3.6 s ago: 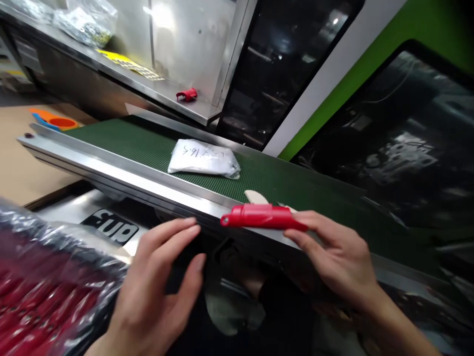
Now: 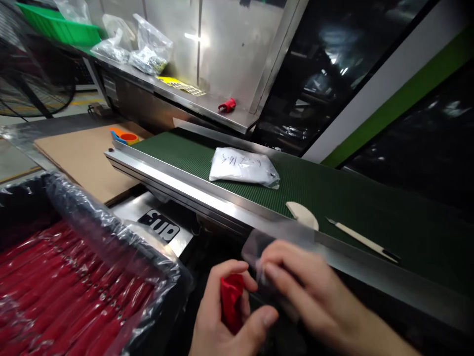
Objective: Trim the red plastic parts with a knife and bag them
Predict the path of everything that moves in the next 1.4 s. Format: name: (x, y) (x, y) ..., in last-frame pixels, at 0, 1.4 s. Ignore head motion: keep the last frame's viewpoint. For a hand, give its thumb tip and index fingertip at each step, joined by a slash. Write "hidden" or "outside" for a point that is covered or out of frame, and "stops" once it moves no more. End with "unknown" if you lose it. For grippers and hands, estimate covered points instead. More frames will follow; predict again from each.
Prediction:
red plastic part: (232, 302) (310, 328)
small clear plastic bag: (276, 249) (295, 315)
left hand: (271, 304)/(247, 275) (284, 294)/(280, 298)
right hand: (274, 259)/(266, 269) outside

